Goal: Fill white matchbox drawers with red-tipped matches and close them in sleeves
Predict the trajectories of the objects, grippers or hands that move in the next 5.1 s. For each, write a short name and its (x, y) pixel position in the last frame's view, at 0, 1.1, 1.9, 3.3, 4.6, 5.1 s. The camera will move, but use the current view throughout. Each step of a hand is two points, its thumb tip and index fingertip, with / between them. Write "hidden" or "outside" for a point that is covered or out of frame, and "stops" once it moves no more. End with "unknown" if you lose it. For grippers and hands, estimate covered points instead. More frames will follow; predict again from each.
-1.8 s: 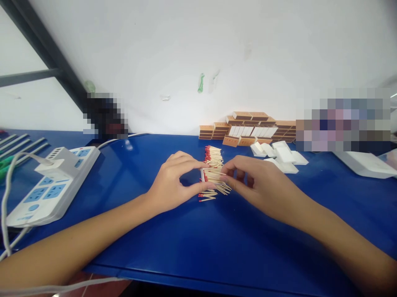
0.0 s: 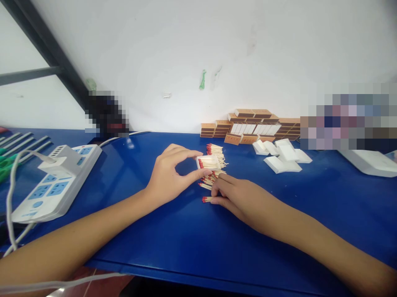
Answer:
white matchbox drawer: (208, 163) (211, 176) (215, 172) hidden (216, 175) (217, 175)
small bunch of red-tipped matches: (208, 200) (211, 177) hidden hidden hidden hidden
small bunch of red-tipped matches: hidden hidden hidden (218, 183) (216, 172) hidden
left hand: (210, 172)/(204, 156) (220, 191)/(216, 170) (216, 185)/(212, 165) unknown
right hand: (213, 196)/(216, 200) (219, 176)/(221, 180) (227, 171)/(227, 176) (225, 187)/(232, 191) (228, 172)/(227, 174) (228, 172)/(227, 175)

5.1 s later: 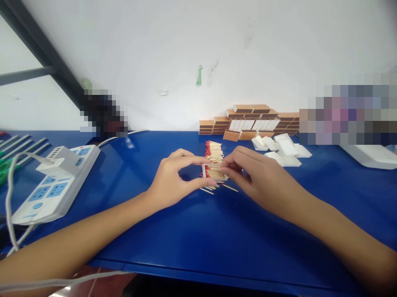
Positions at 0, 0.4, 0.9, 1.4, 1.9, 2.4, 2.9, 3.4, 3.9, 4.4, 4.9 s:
white matchbox drawer: (215, 172) (208, 161) (209, 168) (208, 165) (212, 173) (208, 161) (206, 160) (205, 162) (211, 173) (213, 171) (206, 161)
single red-tipped match: hidden (239, 164) (233, 160) (223, 168) (222, 172) (221, 162) hidden hidden hidden hidden hidden
small bunch of red-tipped matches: hidden hidden hidden hidden hidden (205, 189) (205, 189) (206, 186) (212, 170) hidden hidden
left hand: (216, 184)/(211, 163) (210, 171)/(202, 155) (212, 178)/(205, 161) (211, 175)/(203, 159) (214, 185)/(208, 166) (211, 171)/(203, 157) (208, 167)/(201, 154) (207, 170)/(201, 157) (215, 187)/(209, 166) (214, 180)/(208, 163) (208, 170)/(201, 156)
right hand: (226, 169)/(225, 172) (238, 155)/(240, 160) (236, 161)/(241, 167) (227, 168)/(231, 172) (228, 172)/(233, 176) (230, 164)/(232, 169) (209, 193)/(214, 193) (216, 186)/(218, 190) (221, 170)/(223, 172) (223, 167)/(224, 168) (276, 128)/(285, 135)

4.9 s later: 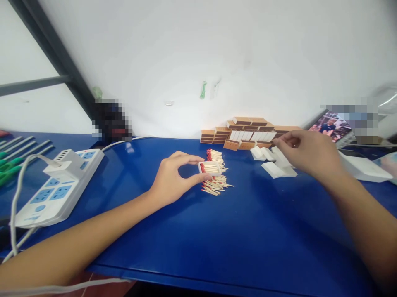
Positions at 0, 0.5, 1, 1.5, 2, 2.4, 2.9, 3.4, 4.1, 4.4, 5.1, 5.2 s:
white matchbox drawer: (210, 168) (214, 175) (213, 175) (212, 175) (212, 175) (211, 173) (209, 164) (209, 166) (199, 169) hidden hidden hidden
brown matchbox sleeve: hidden hidden hidden (295, 129) (296, 130) (310, 122) (231, 159) (228, 161) (210, 167) (208, 176) (208, 128) (208, 127)
left hand: (212, 177)/(205, 163) (214, 184)/(210, 166) (212, 186)/(210, 167) (212, 186)/(210, 166) (212, 186)/(210, 167) (211, 184)/(209, 165) (210, 177)/(202, 159) (212, 178)/(203, 161) (213, 184)/(205, 162) (216, 201)/(209, 169) (209, 135)/(205, 127) (209, 133)/(205, 126)
right hand: (274, 140)/(282, 147) (253, 151)/(258, 150) (271, 137)/(274, 135) (293, 131)/(297, 134) (291, 130)/(295, 134) (315, 116)/(325, 120) (236, 149)/(232, 157) (235, 152)/(239, 158) (219, 179)/(215, 155) (219, 185)/(213, 158) (248, 156)/(248, 159) (255, 152)/(255, 156)

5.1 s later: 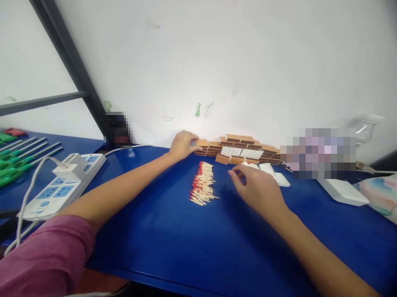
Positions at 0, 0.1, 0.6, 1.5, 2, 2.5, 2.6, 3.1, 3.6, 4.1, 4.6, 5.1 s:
white matchbox drawer: (247, 165) (247, 165) (245, 166) (182, 187) (185, 214) (186, 216) (187, 216) (189, 213) (193, 206) (195, 195) (194, 192) (193, 191)
left hand: (202, 149)/(199, 142) (202, 148)/(199, 141) (198, 167)/(199, 160) (180, 197)/(181, 184) (179, 222)/(181, 208) (180, 226)/(181, 211) (180, 226)/(182, 211) (183, 224)/(184, 210) (189, 216)/(188, 204) (191, 205)/(189, 193) (190, 200)/(188, 189) (191, 200)/(188, 189)
right hand: (232, 172)/(234, 175) (239, 169)/(240, 172) (242, 169)/(248, 172) (200, 199)/(204, 202) (202, 203)/(208, 202) (209, 198)/(211, 203) (206, 199)/(209, 204) (204, 203)/(207, 205) (203, 203)/(208, 204) (210, 195)/(208, 197) (204, 201)/(199, 192) (204, 200)/(197, 196)

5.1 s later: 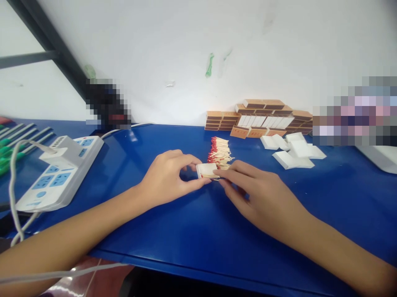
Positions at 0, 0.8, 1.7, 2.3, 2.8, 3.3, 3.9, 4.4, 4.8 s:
white matchbox drawer: (208, 171) (204, 170) (205, 169) (206, 171) (216, 186) (206, 161) (208, 165) (215, 180) (202, 152)
small bunch of red-tipped matches: hidden (222, 176) (225, 175) (229, 176) (216, 186) hidden hidden hidden hidden
single red-tipped match: hidden hidden hidden (231, 191) (230, 192) (228, 192) (211, 190) (215, 178) hidden
left hand: (209, 181)/(203, 168) (203, 179)/(202, 166) (203, 177)/(202, 163) (204, 181)/(203, 166) (217, 199)/(215, 177) (205, 169)/(201, 157) (205, 173)/(202, 159) (214, 189)/(211, 169) (203, 161)/(196, 148)
right hand: (226, 181)/(215, 176) (229, 177)/(232, 182) (234, 176)/(238, 180) (236, 174)/(241, 180) (223, 186)/(224, 187) (235, 189)/(240, 193) (220, 189)/(224, 193) (226, 174)/(225, 177) (220, 179)/(221, 179)

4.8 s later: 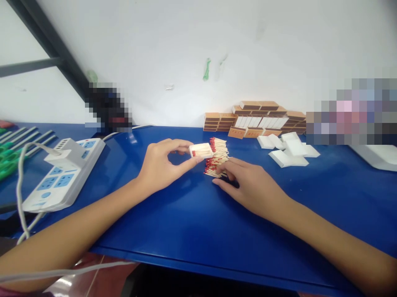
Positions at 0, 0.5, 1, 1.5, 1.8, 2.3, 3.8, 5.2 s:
white matchbox drawer: (201, 151) (204, 156) (205, 158) (210, 172) (213, 176) (208, 158) (203, 154) (204, 157)
small bunch of red-tipped matches: (212, 174) (207, 180) (209, 185) (212, 174) hidden hidden hidden hidden
left hand: (202, 159)/(195, 147) (204, 164)/(199, 152) (204, 166)/(201, 154) (210, 181)/(207, 165) (215, 188)/(212, 170) (209, 166)/(202, 155) (202, 161)/(198, 150) (202, 164)/(199, 153)
right hand: (218, 177)/(220, 177) (214, 180)/(215, 182) (215, 183)/(219, 186) (226, 170)/(228, 171) (217, 176)/(221, 177) (221, 170)/(214, 153) (219, 172)/(219, 174) (220, 174)/(221, 179)

